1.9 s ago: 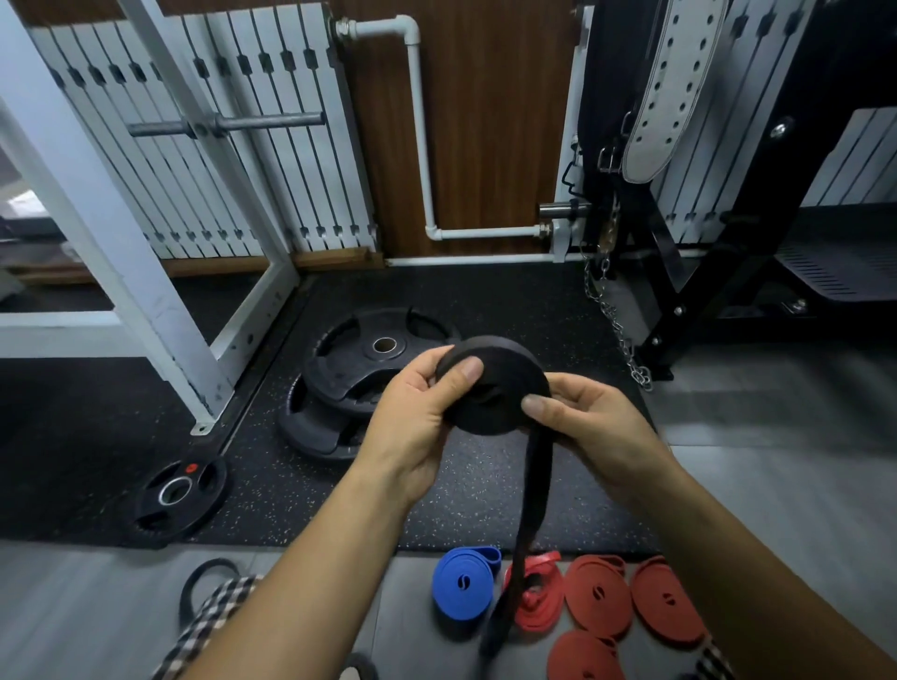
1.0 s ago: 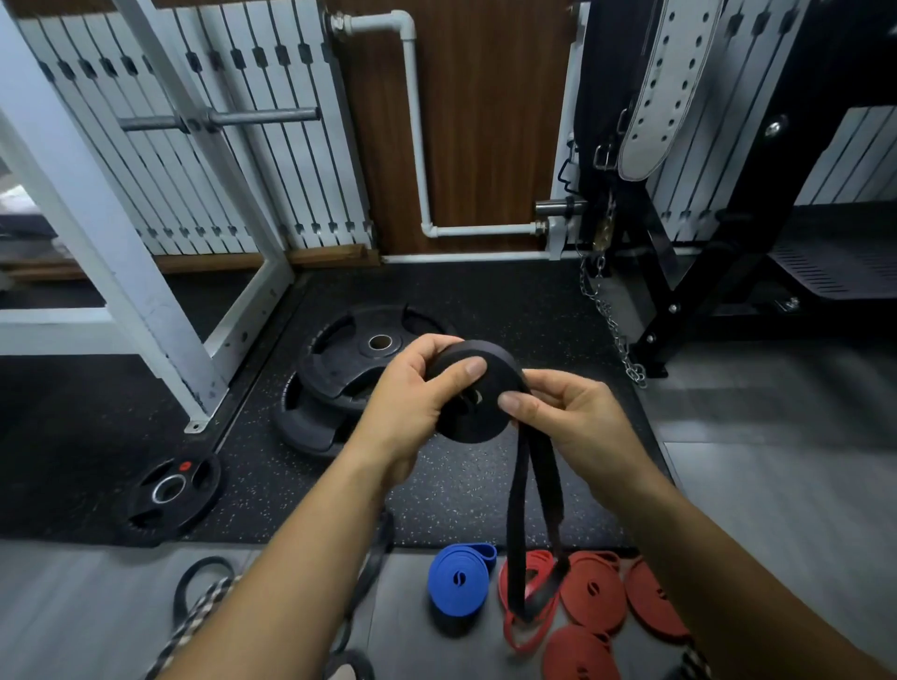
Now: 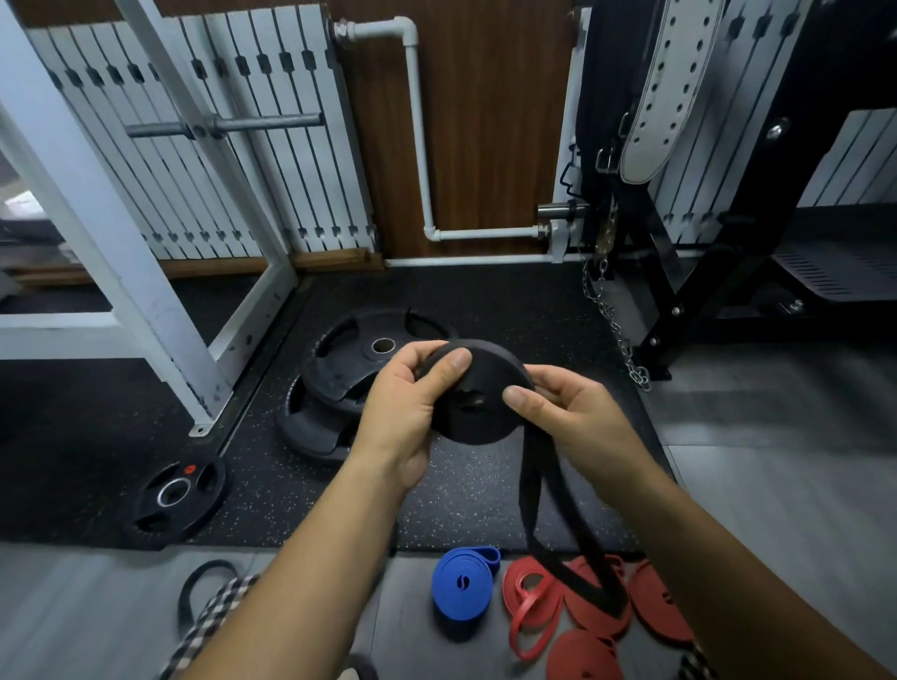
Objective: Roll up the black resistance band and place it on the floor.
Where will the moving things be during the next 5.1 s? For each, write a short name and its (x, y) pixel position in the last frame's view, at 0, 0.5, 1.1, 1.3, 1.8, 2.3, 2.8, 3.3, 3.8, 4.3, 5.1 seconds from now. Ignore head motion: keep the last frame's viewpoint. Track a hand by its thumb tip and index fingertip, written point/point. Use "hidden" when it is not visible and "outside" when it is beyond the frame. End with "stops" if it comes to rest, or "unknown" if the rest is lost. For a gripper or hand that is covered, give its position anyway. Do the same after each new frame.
black resistance band: (475, 393) (468, 382) (462, 395) (471, 399) (461, 386) (461, 425) (479, 415) (469, 419) (480, 431) (485, 439) (371, 390)
left hand: (467, 352)/(461, 346) (436, 350)/(452, 348) (449, 351)/(440, 352) (457, 355)/(457, 351) (431, 349)/(442, 344) (472, 360)/(473, 366) (456, 348)/(469, 358) (446, 350)/(451, 369) (476, 383)/(483, 378) (475, 374)/(491, 385) (347, 328)/(362, 335)
right hand: (504, 393)/(494, 370) (501, 379)/(478, 368) (503, 372)/(475, 365) (512, 366)/(483, 363) (498, 374)/(477, 363) (488, 391)/(468, 382) (505, 360)/(484, 362) (490, 382)/(471, 375) (496, 391)/(482, 376) (497, 396)/(482, 382) (555, 483)/(537, 459)

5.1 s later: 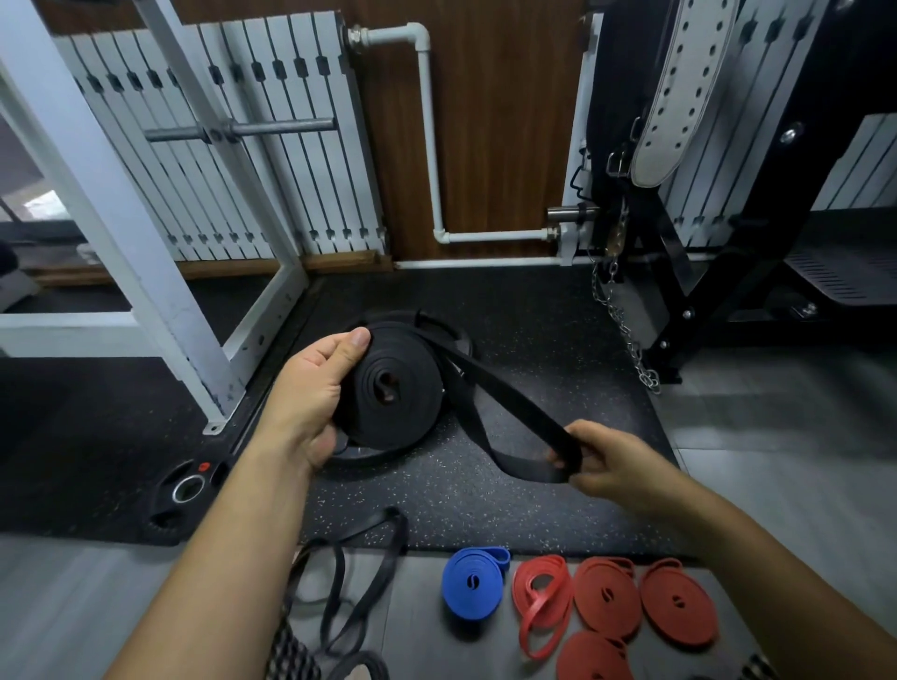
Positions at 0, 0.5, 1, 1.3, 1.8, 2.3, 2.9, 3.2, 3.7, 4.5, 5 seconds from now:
black resistance band: (390, 388) (406, 404) (466, 442) (459, 436) (480, 388) (506, 395) (485, 404) (489, 409) (441, 465) (397, 551) (417, 614)
left hand: (368, 328)/(382, 334) (401, 345)/(411, 349) (495, 398)/(493, 393) (479, 382)/(482, 381) (442, 341)/(455, 342) (464, 336)/(483, 357) (449, 353)/(465, 369) (447, 371)/(463, 380) (426, 417)/(434, 419) (366, 523)/(377, 534) (385, 601)/(395, 613)
right hand: (569, 483)/(552, 459) (607, 442)/(597, 431) (498, 430)/(487, 395) (501, 414)/(495, 407) (530, 373)/(497, 364) (536, 373)/(515, 357) (524, 370)/(505, 350) (529, 377)/(524, 364) (463, 406)/(454, 410) (419, 497)/(409, 498) (421, 579)/(422, 567)

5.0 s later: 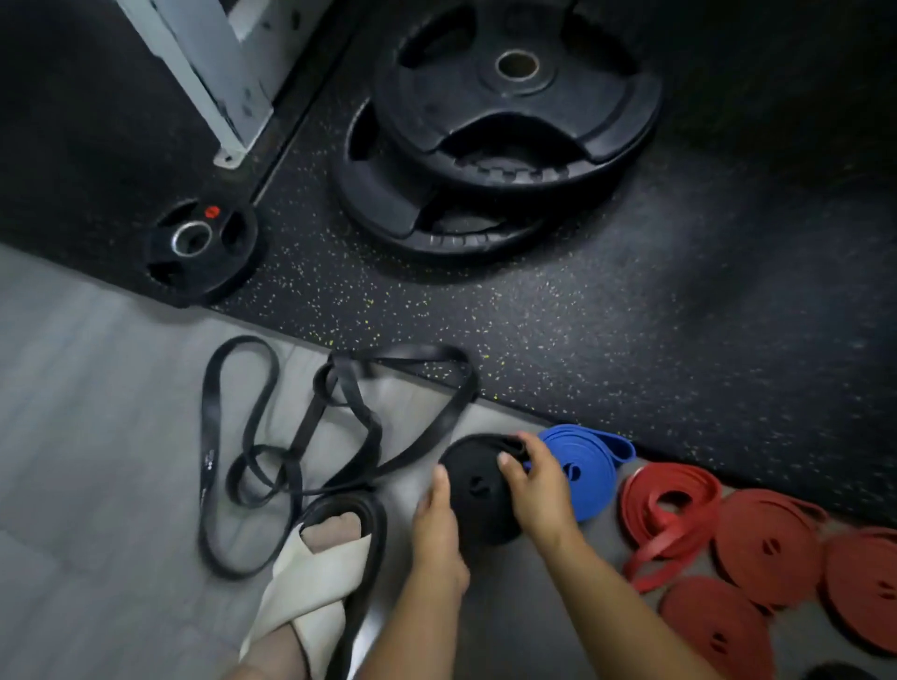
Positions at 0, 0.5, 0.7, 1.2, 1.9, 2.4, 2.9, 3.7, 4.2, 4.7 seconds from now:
black resistance band: (481, 488) (449, 453) (457, 456) (461, 451) (460, 434) (452, 437) stops
black resistance band: (308, 435) (279, 428) (288, 431) (288, 431) (288, 431) (286, 421) (177, 484) hidden hidden hidden
left hand: (441, 465)/(450, 472) (425, 423)/(392, 395) (475, 502)/(431, 403) (461, 496)/(446, 412) (476, 487)/(453, 388) (341, 407)/(318, 379) (117, 415)/(123, 403) unknown
right hand: (497, 456)/(500, 437) (471, 427)/(472, 413) (473, 427)/(476, 409) (479, 407)/(484, 397) (482, 404)/(499, 385) (477, 458)/(484, 434) (517, 505)/(519, 505) unknown

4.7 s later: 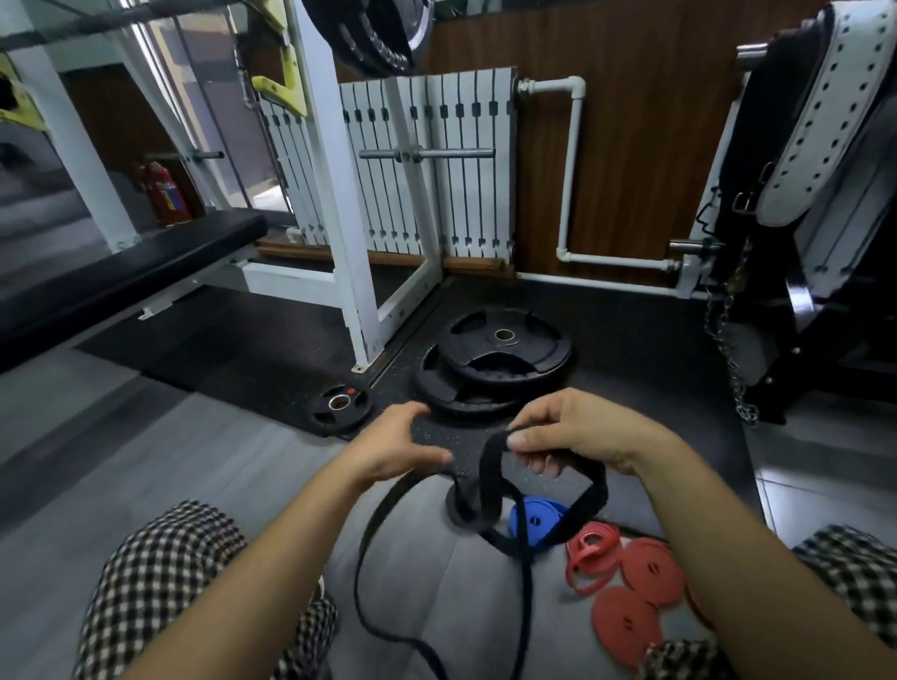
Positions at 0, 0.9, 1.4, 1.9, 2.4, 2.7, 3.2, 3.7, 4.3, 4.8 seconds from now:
black resistance band: (498, 505) (510, 447) (503, 401) (492, 407) (510, 402) (497, 390) (505, 401) (526, 367) (543, 358) (549, 355)
left hand: (449, 454)/(436, 416) (500, 403)/(508, 396) (487, 370)/(494, 386) (463, 407)/(459, 388) (508, 424)/(516, 397) (495, 404)/(496, 386) (494, 409)/(496, 384) (516, 380)/(531, 366) (520, 372)/(532, 350) (537, 381)/(538, 356)
right hand: (502, 439)/(505, 446) (518, 374)/(500, 391) (499, 404)/(508, 403) (495, 416)/(490, 394) (504, 400)/(496, 390) (507, 396)/(500, 380) (508, 414)/(501, 406) (527, 384)/(522, 363) (544, 370)/(536, 347) (548, 370)/(541, 359)

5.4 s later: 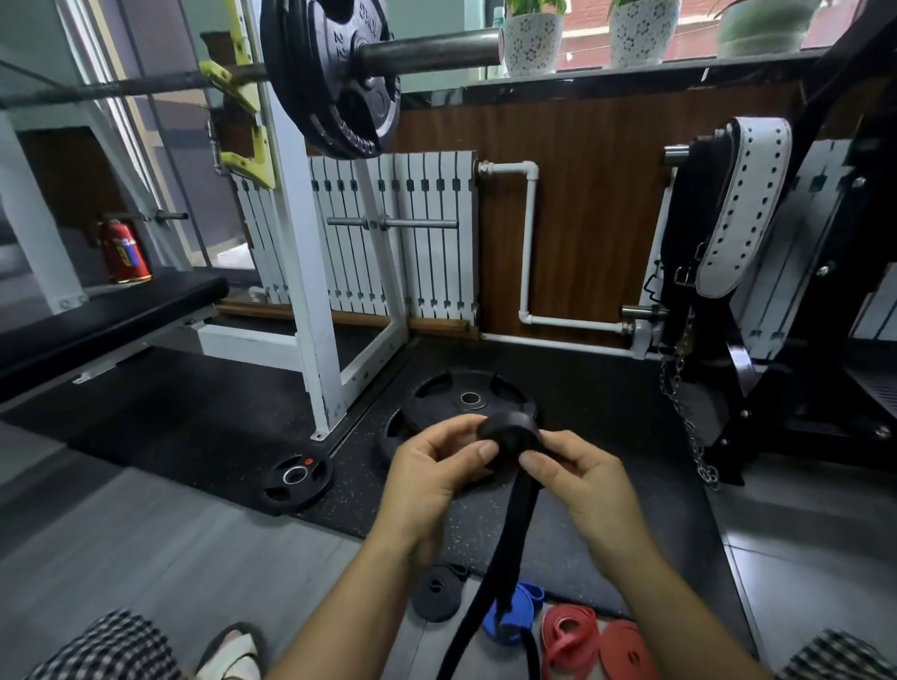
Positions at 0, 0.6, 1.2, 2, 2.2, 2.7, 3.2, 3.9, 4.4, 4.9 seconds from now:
black resistance band: (509, 440) (518, 485) (520, 461) (513, 473) (510, 483) (514, 464) (528, 466) (528, 478) (539, 481) (530, 454)
left hand: (498, 452)/(496, 422) (511, 495)/(524, 450) (512, 475)/(512, 446) (506, 496)/(500, 451) (503, 479)/(514, 448) (503, 468)/(510, 450) (514, 467)/(515, 436) (513, 464)/(520, 440) (525, 488)/(524, 450) (513, 453)/(514, 432)
right hand: (516, 460)/(510, 434) (518, 487)/(509, 470) (526, 468)/(524, 447) (530, 477)/(527, 455) (522, 479)/(514, 461) (528, 463)/(519, 442) (539, 464)/(538, 438) (538, 482)/(541, 448) (550, 484)/(543, 450) (554, 471)/(542, 443)

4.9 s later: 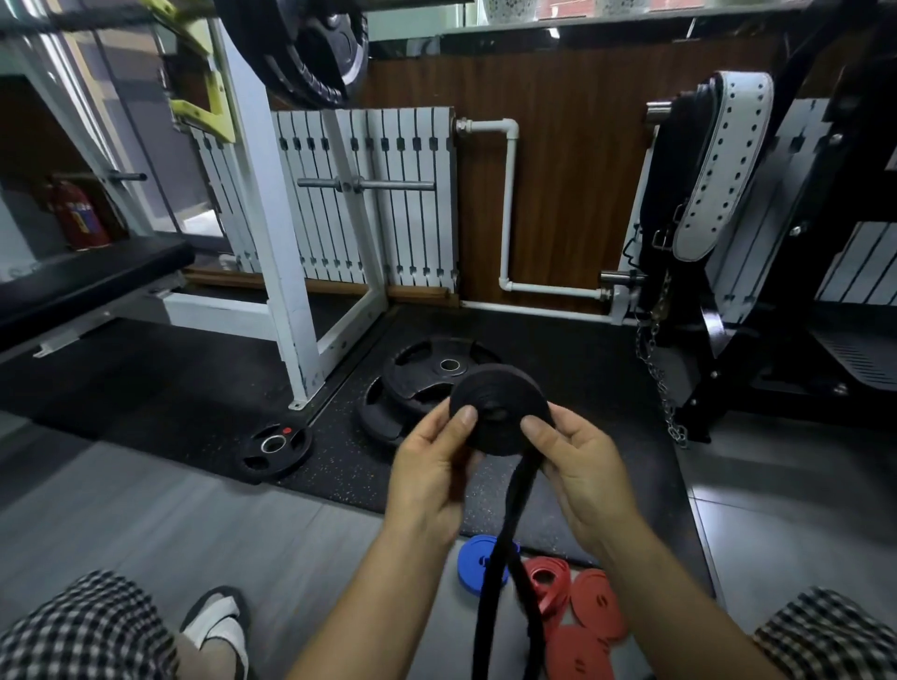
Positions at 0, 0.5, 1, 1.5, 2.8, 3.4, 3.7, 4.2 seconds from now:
black resistance band: (498, 411) (511, 459) (509, 439) (516, 418) (524, 453) (533, 453) (515, 436) (518, 482)
left hand: (480, 410)/(482, 390) (499, 446)/(517, 419) (488, 439)/(490, 419) (502, 398)/(501, 386) (528, 427)/(521, 392) (521, 421)/(516, 416) (495, 413)/(497, 405) (523, 444)/(526, 435)
right hand: (521, 426)/(510, 400) (513, 458)/(513, 429) (524, 427)/(519, 411) (544, 405)/(541, 389) (548, 450)/(541, 449) (561, 430)/(554, 417) (547, 437)/(534, 424) (539, 454)/(538, 436)

